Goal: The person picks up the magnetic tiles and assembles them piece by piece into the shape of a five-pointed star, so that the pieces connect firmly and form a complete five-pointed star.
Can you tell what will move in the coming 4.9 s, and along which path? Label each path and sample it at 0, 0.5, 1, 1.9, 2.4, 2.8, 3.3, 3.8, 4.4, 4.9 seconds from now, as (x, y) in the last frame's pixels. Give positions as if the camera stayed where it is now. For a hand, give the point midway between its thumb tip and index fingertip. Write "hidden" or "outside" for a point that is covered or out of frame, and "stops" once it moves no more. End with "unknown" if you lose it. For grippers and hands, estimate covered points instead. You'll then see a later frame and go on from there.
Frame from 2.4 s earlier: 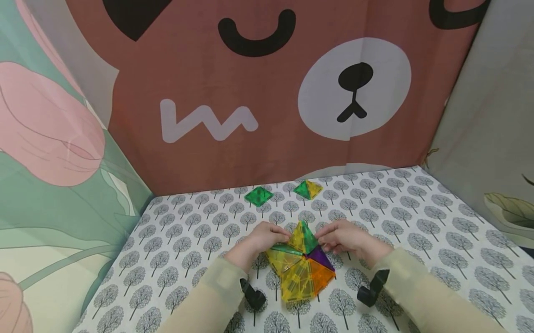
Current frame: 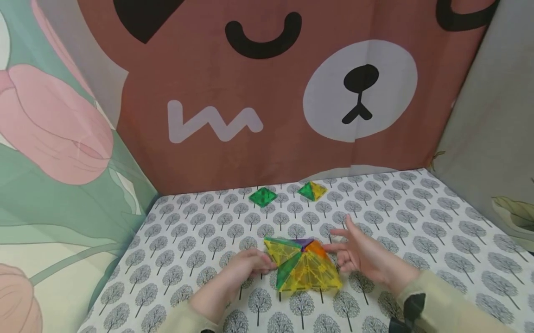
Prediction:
green magnetic tile pair: (263, 197) (263, 197) (263, 197) (267, 201) (287, 219) (292, 223) (299, 223) (301, 229) stops
left hand: (273, 263) (244, 231) (244, 198) (250, 197) (273, 214) (280, 220) (286, 220) (287, 226) (289, 232) (289, 233)
right hand: (340, 223) (330, 214) (293, 192) (288, 185) (310, 201) (314, 209) (317, 218) (318, 226) (317, 228) (316, 230)

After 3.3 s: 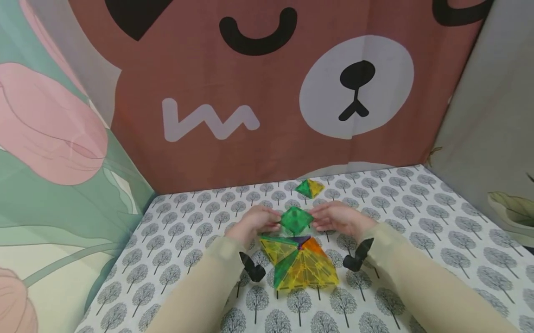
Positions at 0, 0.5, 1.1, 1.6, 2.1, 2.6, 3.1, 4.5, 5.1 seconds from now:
yellow-green magnetic tile pair: (277, 249) (277, 249) (277, 249) (277, 249) (277, 249) (277, 249) (277, 249) (284, 264) (287, 265)
green magnetic tile pair: (295, 220) (297, 226) (298, 229) (297, 230) (295, 231) (295, 231) (295, 231) (282, 240) (281, 241)
left hand: (283, 218) (284, 223) (286, 230) (286, 230) (286, 230) (286, 229) (286, 228) (274, 241) (273, 244)
right hand: (314, 215) (315, 223) (314, 226) (313, 227) (312, 230) (329, 239) (343, 261) (358, 229) (356, 225)

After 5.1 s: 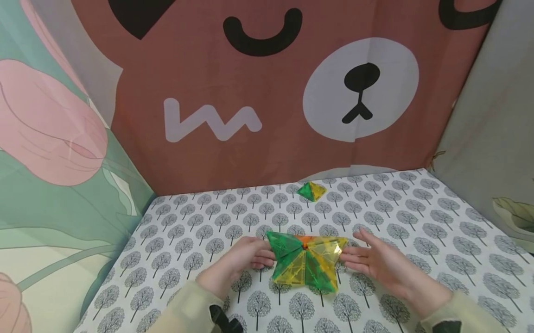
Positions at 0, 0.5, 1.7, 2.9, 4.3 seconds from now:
yellow-green magnetic tile pair: (312, 191) (312, 191) (312, 190) (297, 216) (296, 217)
left hand: (276, 248) (276, 248) (265, 227) (279, 209) (281, 216)
right hand: (360, 230) (360, 229) (326, 202) (320, 212) (314, 212)

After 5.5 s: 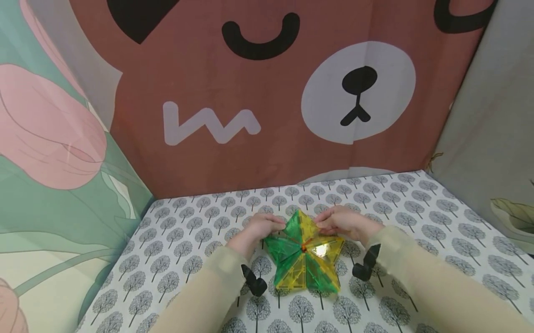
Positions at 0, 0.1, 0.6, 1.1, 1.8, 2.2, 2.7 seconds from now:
left hand: (287, 225) (288, 225) (289, 228) (290, 230) (291, 231) (266, 233) (264, 257)
right hand: (316, 225) (316, 226) (316, 229) (316, 230) (315, 232) (348, 230) (357, 253)

